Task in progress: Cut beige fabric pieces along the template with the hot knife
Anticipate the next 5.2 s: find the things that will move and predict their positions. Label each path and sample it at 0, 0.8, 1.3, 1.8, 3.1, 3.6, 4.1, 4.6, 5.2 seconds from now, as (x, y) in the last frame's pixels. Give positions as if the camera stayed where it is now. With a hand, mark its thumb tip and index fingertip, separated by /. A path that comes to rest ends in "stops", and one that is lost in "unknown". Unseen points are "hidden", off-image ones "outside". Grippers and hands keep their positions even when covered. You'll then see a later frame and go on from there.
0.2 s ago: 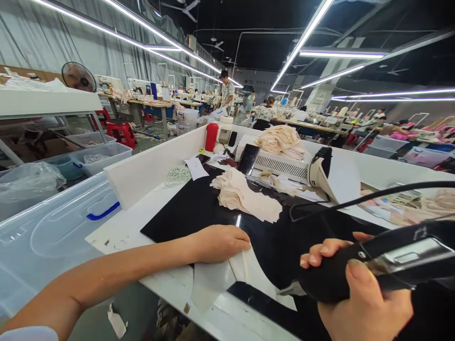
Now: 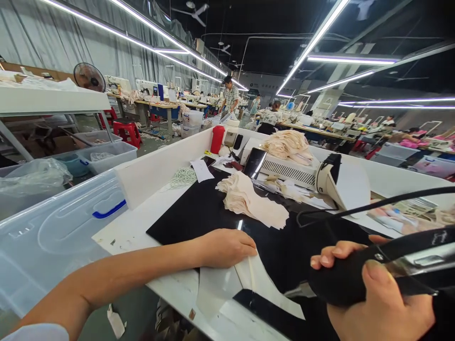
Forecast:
black hot knife: (391, 267) (336, 212) (333, 214) (348, 223) (351, 231) (365, 242) (412, 261) (427, 286) (400, 267)
single beige fabric piece: (245, 278) (243, 275) (242, 274) (242, 274) (242, 279) (241, 280) (242, 278) (239, 258) (241, 258)
left hand: (247, 253)/(254, 259) (246, 253)/(257, 257) (247, 253)/(257, 257) (247, 256)/(255, 260) (257, 276)/(262, 277) (256, 276)/(261, 278) (257, 273)/(261, 273) (270, 300)/(272, 297) (267, 300)/(274, 298)
right hand: (354, 258)/(372, 240) (307, 206)/(318, 209) (303, 209)/(314, 210) (316, 215)/(328, 216) (317, 225)/(334, 220) (327, 232)/(343, 225) (367, 250)/(385, 241) (383, 279)/(407, 267) (374, 263)/(384, 265)

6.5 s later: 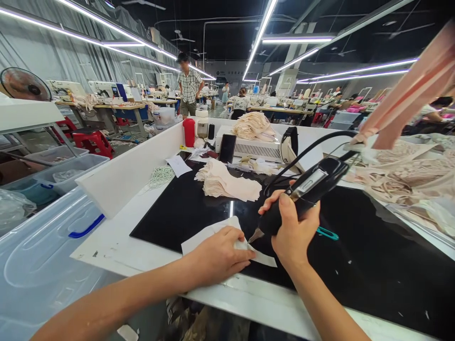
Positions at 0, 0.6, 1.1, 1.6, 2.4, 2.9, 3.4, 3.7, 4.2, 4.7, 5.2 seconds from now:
black hot knife: (306, 193) (345, 182) (382, 176) stops
single beige fabric piece: (222, 233) (228, 249) (242, 226) (231, 175) hidden hidden hidden hidden hidden hidden hidden
white paper slip: (178, 166) (178, 166) (178, 166) (178, 166) (180, 165) (181, 166) (193, 141) (244, 162) (231, 177) (230, 180) (228, 181)
left hand: (249, 263)/(257, 255) (242, 240)/(241, 240) (246, 192)/(248, 190) (221, 152)/(227, 149) (189, 167)/(185, 165) (183, 167)/(178, 166) (198, 133)/(194, 132) (227, 157)/(234, 149) (228, 172)/(233, 169) (209, 159)/(208, 157) (180, 180)/(178, 176)
right hand: (278, 192)/(289, 192) (324, 202)/(357, 186) (238, 235)/(232, 228) (255, 172)/(251, 172) (231, 189)/(228, 187) (230, 190)/(225, 189) (243, 181)/(238, 174) (267, 176)/(265, 169) (243, 183)/(236, 178) (232, 192)/(228, 188) (232, 193)/(229, 188)

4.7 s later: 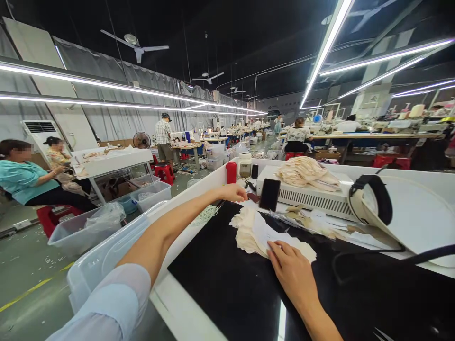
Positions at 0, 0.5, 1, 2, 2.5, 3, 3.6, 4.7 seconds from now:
stack of beige fabric pieces: (256, 237) (256, 237) (256, 237) (271, 237) (269, 238) (265, 238) (257, 236) (252, 235)
white paper slip: (269, 235) (266, 234) (268, 235) (282, 249) (284, 249) (286, 249) (283, 247) (256, 221)
pale green rubber band: hidden (216, 210) (218, 205) (283, 240) (277, 242) hidden hidden hidden
left hand: (246, 205)/(246, 202) (218, 219)/(217, 214) (223, 207)/(221, 205) (270, 256)/(294, 241) (270, 254)/(277, 245) (275, 257)/(279, 245) (276, 256)/(280, 245) (264, 236)/(266, 222)
right hand: (271, 250)/(268, 243) (271, 251)/(270, 243) (271, 251)/(269, 243) (285, 248)/(275, 246) (278, 245)/(273, 245) (284, 244)/(281, 247) (290, 242)/(288, 245) (262, 248)/(272, 234)

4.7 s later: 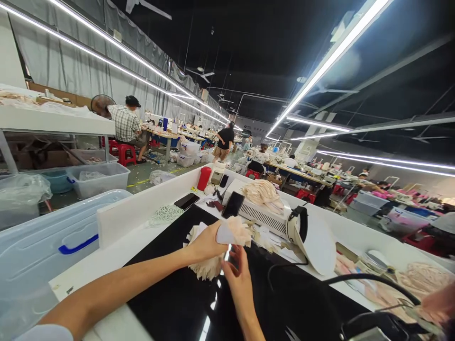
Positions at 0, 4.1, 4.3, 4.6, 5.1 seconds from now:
clear bin lid with blue handle: (53, 251) (53, 251) (53, 251) (53, 251) (37, 251)
right hand: (221, 259)/(231, 245) (80, 273)/(67, 278) (82, 280)/(72, 284) (82, 283)/(74, 289) (55, 313)/(51, 280)

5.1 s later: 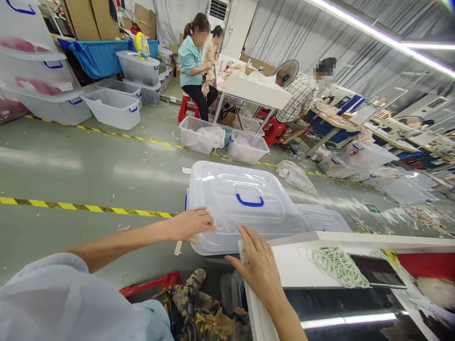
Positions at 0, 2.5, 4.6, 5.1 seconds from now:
clear bin lid with blue handle: (243, 205) hidden (319, 301) (319, 301)
white plastic bag with red print: hidden hidden (169, 302) (355, 340)
right hand: (231, 251)/(237, 227) (221, 207)/(226, 200) (194, 267)/(194, 259) (202, 330)/(198, 321)

